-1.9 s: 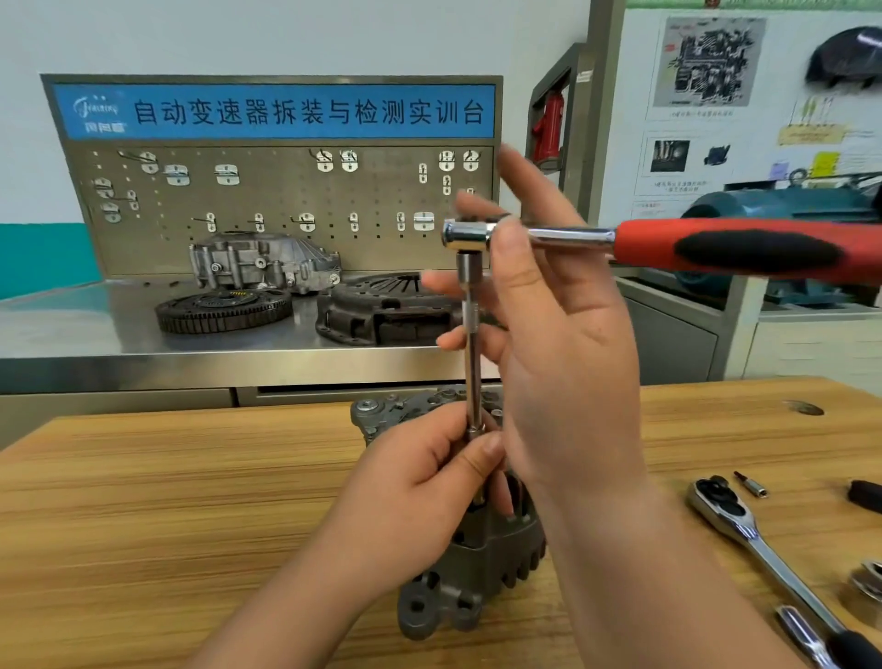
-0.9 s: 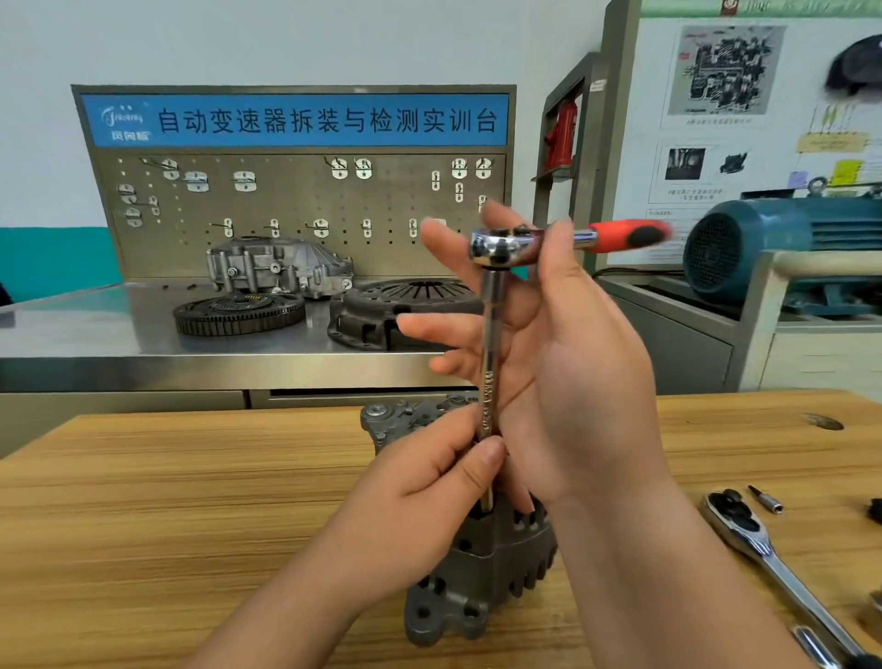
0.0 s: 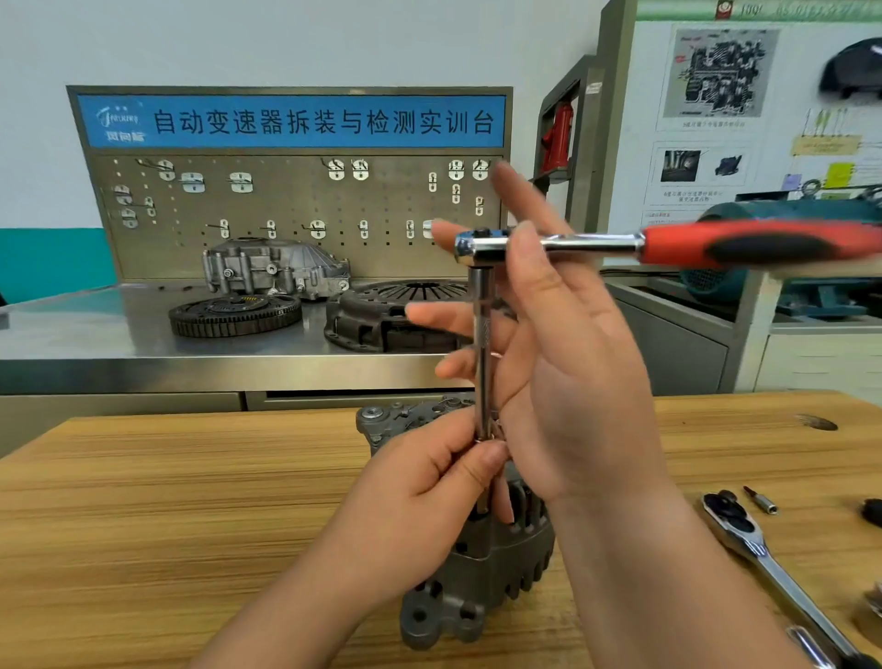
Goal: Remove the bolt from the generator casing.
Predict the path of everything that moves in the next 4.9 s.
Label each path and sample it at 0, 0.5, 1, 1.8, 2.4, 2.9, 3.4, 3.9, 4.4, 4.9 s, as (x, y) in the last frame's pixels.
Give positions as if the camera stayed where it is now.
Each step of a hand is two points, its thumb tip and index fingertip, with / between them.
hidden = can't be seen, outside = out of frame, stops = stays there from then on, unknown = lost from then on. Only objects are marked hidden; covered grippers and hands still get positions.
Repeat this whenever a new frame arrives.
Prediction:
red-handled ratchet wrench with extension and socket: (606, 244) (562, 234) (599, 251) (583, 241) (590, 238) (559, 233) (592, 241) (629, 261) (581, 268) (609, 263)
left hand: (514, 439)/(522, 473) (507, 442)/(528, 451) (502, 427)/(522, 452) (508, 444)/(520, 464) (513, 447)/(514, 487) (511, 448)/(518, 482) (507, 444)/(525, 467) (519, 444)/(531, 452) (511, 437)/(528, 451) (509, 447)/(521, 471)
right hand: (509, 229)/(477, 171) (544, 229)/(425, 200) (528, 218)/(450, 198) (511, 224)/(451, 187) (536, 221)/(460, 184) (562, 229)/(454, 205) (563, 226)/(464, 198) (556, 212)/(507, 151) (488, 243)/(462, 189) (507, 235)/(495, 153)

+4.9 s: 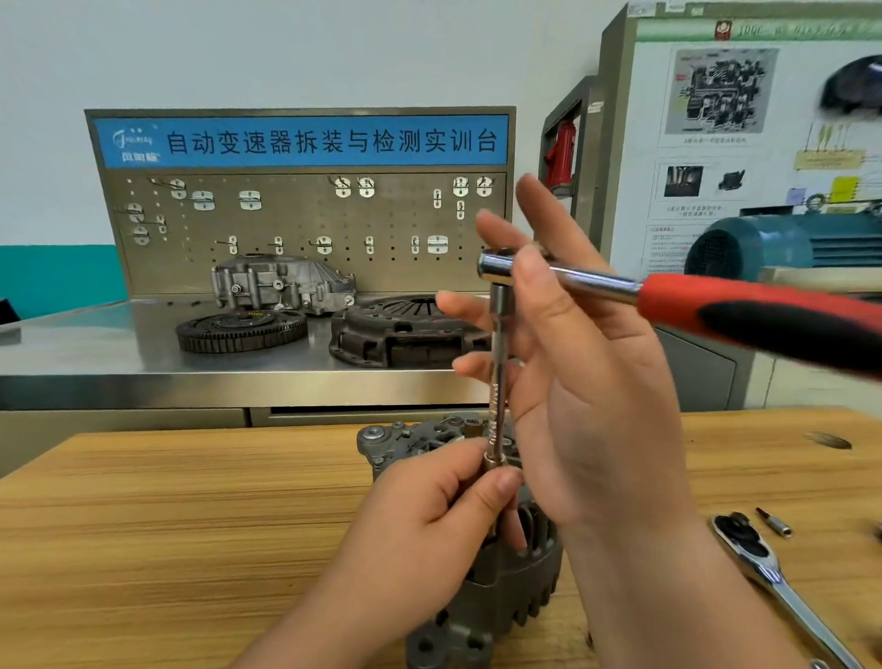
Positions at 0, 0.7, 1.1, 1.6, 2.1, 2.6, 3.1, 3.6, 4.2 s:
red-handled ratchet wrench with extension and socket: (609, 287) (611, 290) (611, 266) (608, 264) (605, 265) (604, 268) (623, 275) (605, 283) (615, 283)
left hand: (511, 470)/(525, 494) (513, 465)/(529, 469) (516, 469)/(536, 458) (515, 467)/(535, 469) (514, 466)/(537, 469) (513, 458)/(535, 457) (520, 463)/(527, 493) (518, 461)/(522, 489) (513, 464)/(525, 479)
right hand: (507, 261)/(494, 181) (517, 256)/(500, 176) (527, 244)/(493, 193) (565, 241)/(501, 203) (582, 251)/(485, 231) (574, 241)/(480, 218) (550, 244)/(496, 195) (504, 248)/(500, 165) (534, 248)/(501, 180)

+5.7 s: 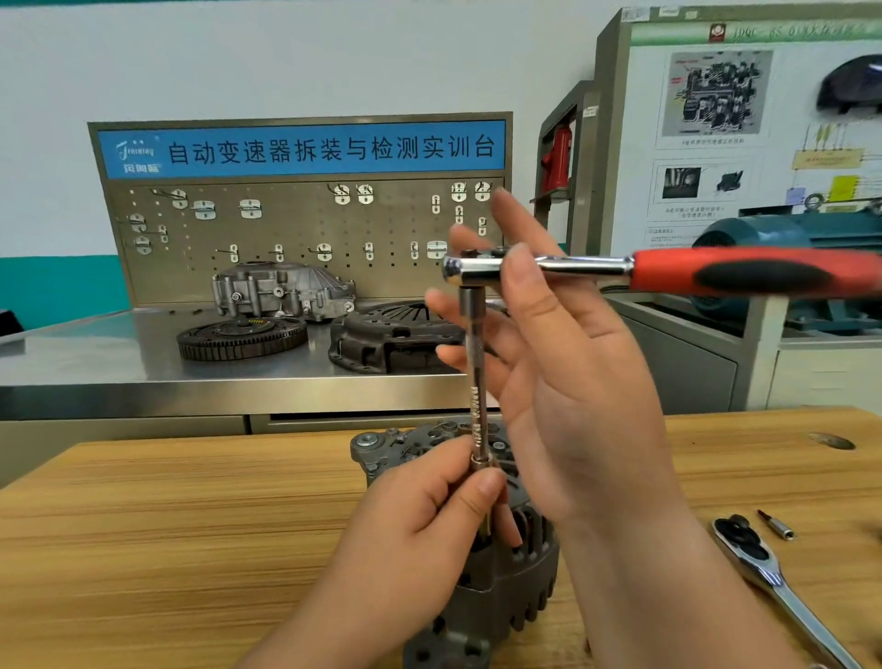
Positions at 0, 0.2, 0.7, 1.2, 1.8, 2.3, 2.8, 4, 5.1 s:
red-handled ratchet wrench with extension and socket: (598, 268) (602, 277) (605, 281) (609, 277) (582, 259) (599, 266) (601, 269) (577, 257) (590, 262)
left hand: (501, 467)/(512, 494) (512, 471)/(514, 480) (512, 467)/(524, 481) (506, 469)/(514, 493) (506, 465)/(513, 485) (505, 468)/(512, 490) (502, 461)/(521, 488) (505, 465)/(522, 459) (501, 462)/(524, 455)
right hand: (510, 254)/(473, 197) (522, 252)/(482, 195) (519, 251)/(486, 194) (521, 245)/(482, 198) (554, 251)/(461, 221) (543, 239)/(465, 204) (531, 237)/(474, 201) (549, 248)/(448, 226) (568, 244)/(457, 228)

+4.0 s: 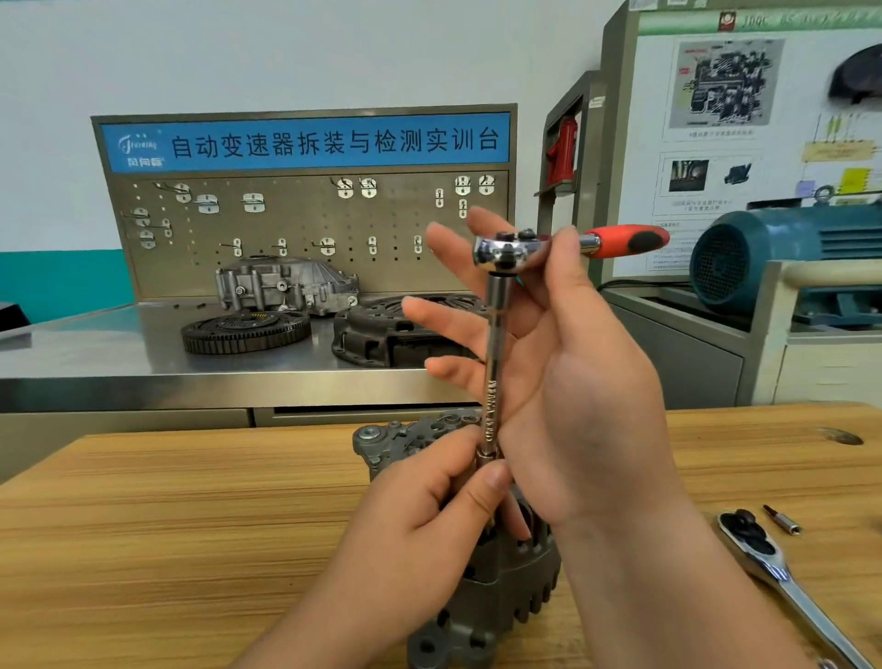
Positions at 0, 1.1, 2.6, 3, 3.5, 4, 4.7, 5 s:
red-handled ratchet wrench with extension and socket: (584, 244) (598, 249) (610, 254) (608, 254) (619, 252) (606, 249) (606, 251) (600, 248)
left hand: (510, 456)/(527, 451) (506, 453)/(528, 446) (510, 459)/(528, 451) (517, 458)/(527, 461) (514, 461)/(526, 452) (513, 456)/(518, 461) (517, 456)/(509, 456) (504, 450)/(526, 448)
right hand: (557, 233)/(452, 212) (576, 230)/(461, 214) (537, 222)/(483, 184) (509, 245)/(487, 182) (527, 236)/(500, 180) (558, 230)/(481, 209) (509, 245)/(486, 177) (576, 235)/(474, 210)

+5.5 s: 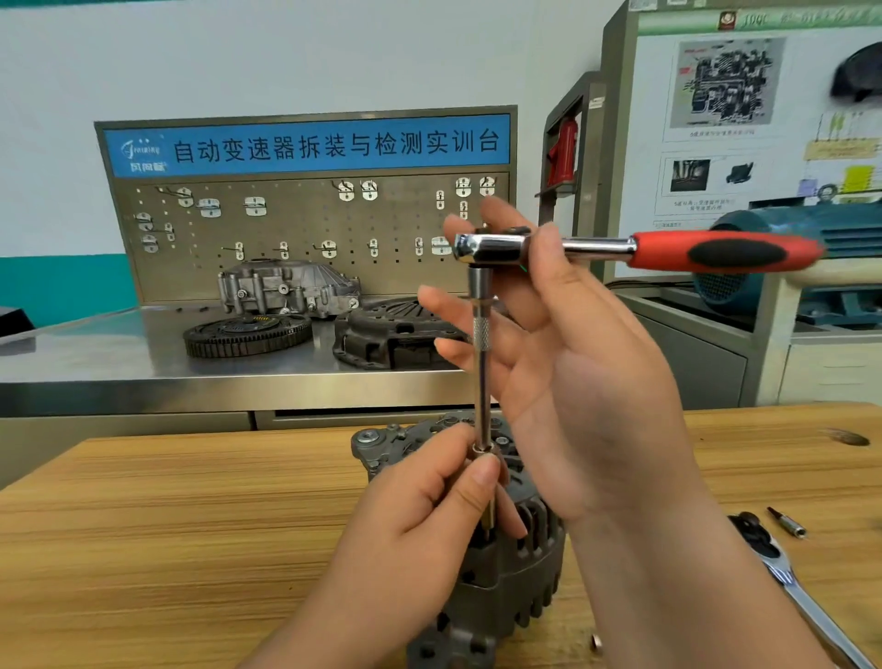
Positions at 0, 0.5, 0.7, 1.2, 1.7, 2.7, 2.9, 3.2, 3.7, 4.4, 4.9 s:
red-handled ratchet wrench with extension and socket: (601, 248) (598, 254) (587, 245) (610, 248) (605, 254) (598, 240) (606, 249) (567, 239) (600, 245) (610, 245) (598, 245)
left hand: (500, 451)/(512, 462) (497, 449)/(511, 459) (502, 459)/(525, 446) (507, 457)/(526, 448) (509, 462)/(511, 471) (511, 461)/(529, 447) (503, 461)/(523, 464) (505, 464)/(514, 446) (499, 452)/(528, 432) (498, 440)/(519, 454) (501, 442)/(520, 440)
right hand: (548, 242)/(468, 206) (505, 241)/(480, 185) (558, 241)/(458, 230) (549, 225)/(473, 196) (516, 240)/(480, 172) (546, 228)/(472, 207) (508, 243)/(484, 185) (531, 242)/(453, 244) (549, 220)/(461, 214) (532, 218)/(469, 231) (501, 233)/(477, 185)

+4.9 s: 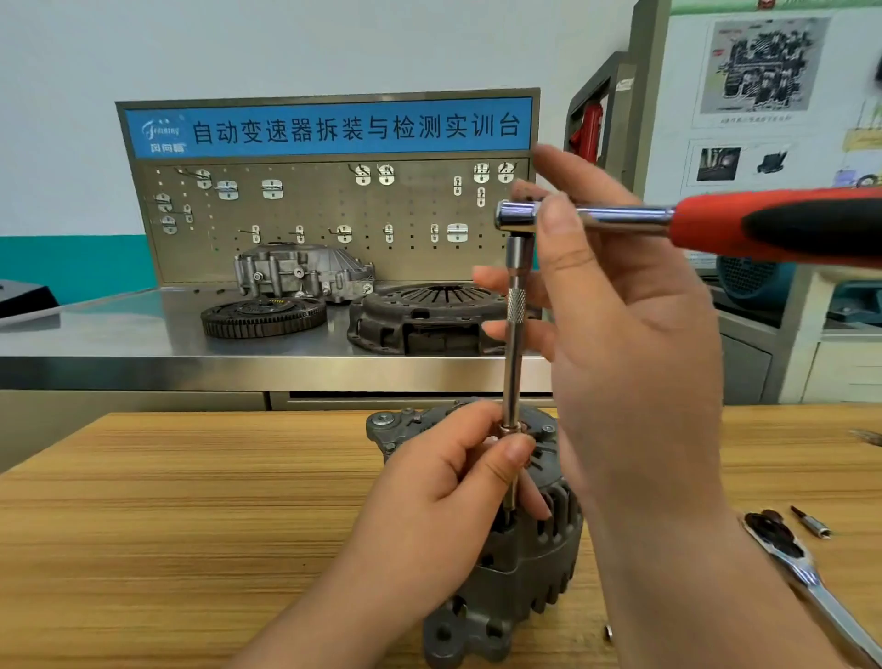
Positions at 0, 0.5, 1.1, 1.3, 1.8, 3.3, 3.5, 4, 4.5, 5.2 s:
red-handled ratchet wrench with extension and socket: (639, 219) (630, 211) (629, 214) (661, 226) (639, 223) (648, 217) (640, 215) (643, 220) (633, 212) (617, 211)
left hand: (524, 426)/(542, 426) (532, 435)/(534, 431) (536, 435)/(549, 429) (536, 442)/(531, 447) (532, 438)/(542, 435) (538, 443)/(532, 446) (548, 441)/(540, 471) (542, 438)/(541, 446) (532, 446)/(534, 443) (521, 442)/(571, 473)
right hand: (538, 202)/(514, 150) (590, 200)/(495, 168) (588, 207)/(489, 206) (558, 213)/(528, 158) (589, 210)/(500, 207) (534, 217)/(502, 175) (605, 204)/(488, 214) (535, 211)/(522, 189) (531, 262)/(509, 206) (469, 278)/(491, 124)

